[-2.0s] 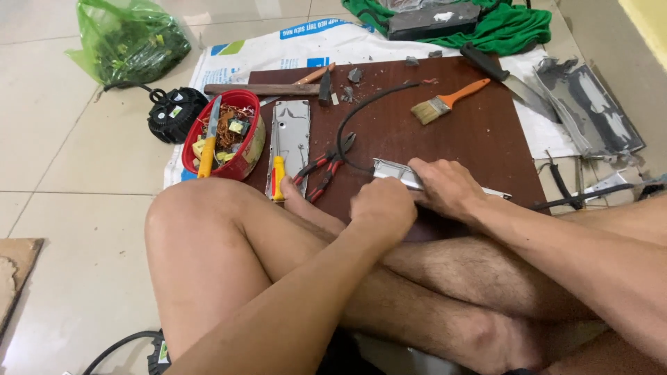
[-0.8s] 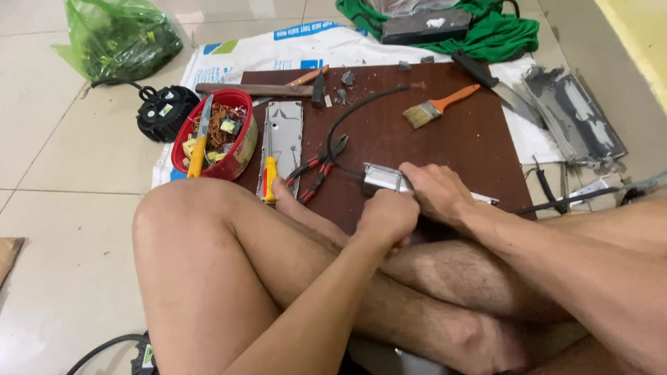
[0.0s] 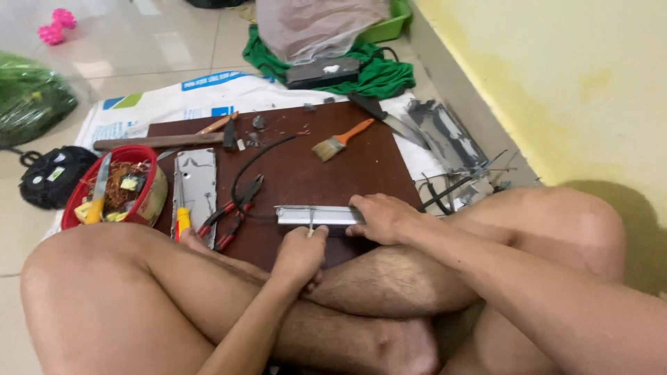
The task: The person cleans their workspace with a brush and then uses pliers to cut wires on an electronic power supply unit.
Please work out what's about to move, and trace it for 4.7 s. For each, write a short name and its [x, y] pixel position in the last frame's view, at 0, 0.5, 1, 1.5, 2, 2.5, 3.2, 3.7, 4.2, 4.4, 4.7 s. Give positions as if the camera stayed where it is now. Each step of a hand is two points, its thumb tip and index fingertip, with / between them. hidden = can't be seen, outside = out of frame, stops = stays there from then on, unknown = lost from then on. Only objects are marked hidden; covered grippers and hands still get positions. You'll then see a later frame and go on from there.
thin metal screwdriver: [311, 229] [320, 222] [321, 222] [321, 222] [325, 227] [331, 221] [335, 216] [338, 216] [338, 216] [337, 215] [337, 220]
left hand: [330, 233]/[325, 249] [319, 235]/[315, 246] [322, 230]/[312, 247] [326, 235]/[312, 249] [330, 235]/[319, 252] [336, 228]/[330, 247] [333, 223]/[336, 246] [337, 220]/[346, 241] [343, 221]/[344, 241] [341, 221]/[342, 243] [342, 224]/[335, 244]

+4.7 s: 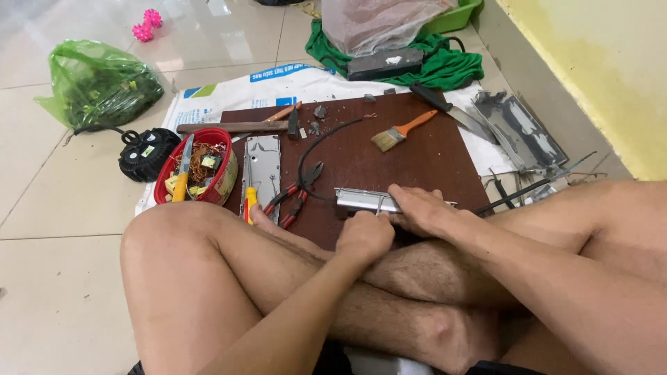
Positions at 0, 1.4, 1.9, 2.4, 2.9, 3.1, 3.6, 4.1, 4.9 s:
thin metal screwdriver: [378, 210] [359, 206] [362, 202] [365, 203] [371, 206] [373, 209] [372, 205] [375, 207] [380, 208]
left hand: [385, 215]/[375, 234] [360, 210]/[360, 232] [364, 206]/[372, 230] [365, 212]/[372, 236] [377, 212]/[375, 235] [372, 216]/[371, 240] [374, 212]/[378, 230] [384, 215]/[378, 231] [383, 220]/[384, 234]

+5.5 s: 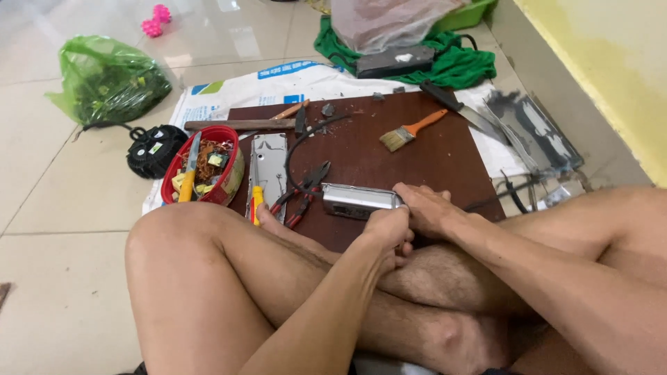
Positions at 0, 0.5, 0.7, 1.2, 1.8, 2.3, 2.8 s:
left hand: [402, 210]/[408, 228] [404, 211]/[408, 227] [396, 220]/[386, 234] [401, 211]/[403, 234] [410, 213]/[405, 228] [405, 217]/[402, 230] [401, 212]/[399, 230]
right hand: [403, 215]/[400, 203] [405, 218]/[401, 202] [410, 218]/[410, 197] [411, 218]/[411, 201] stops

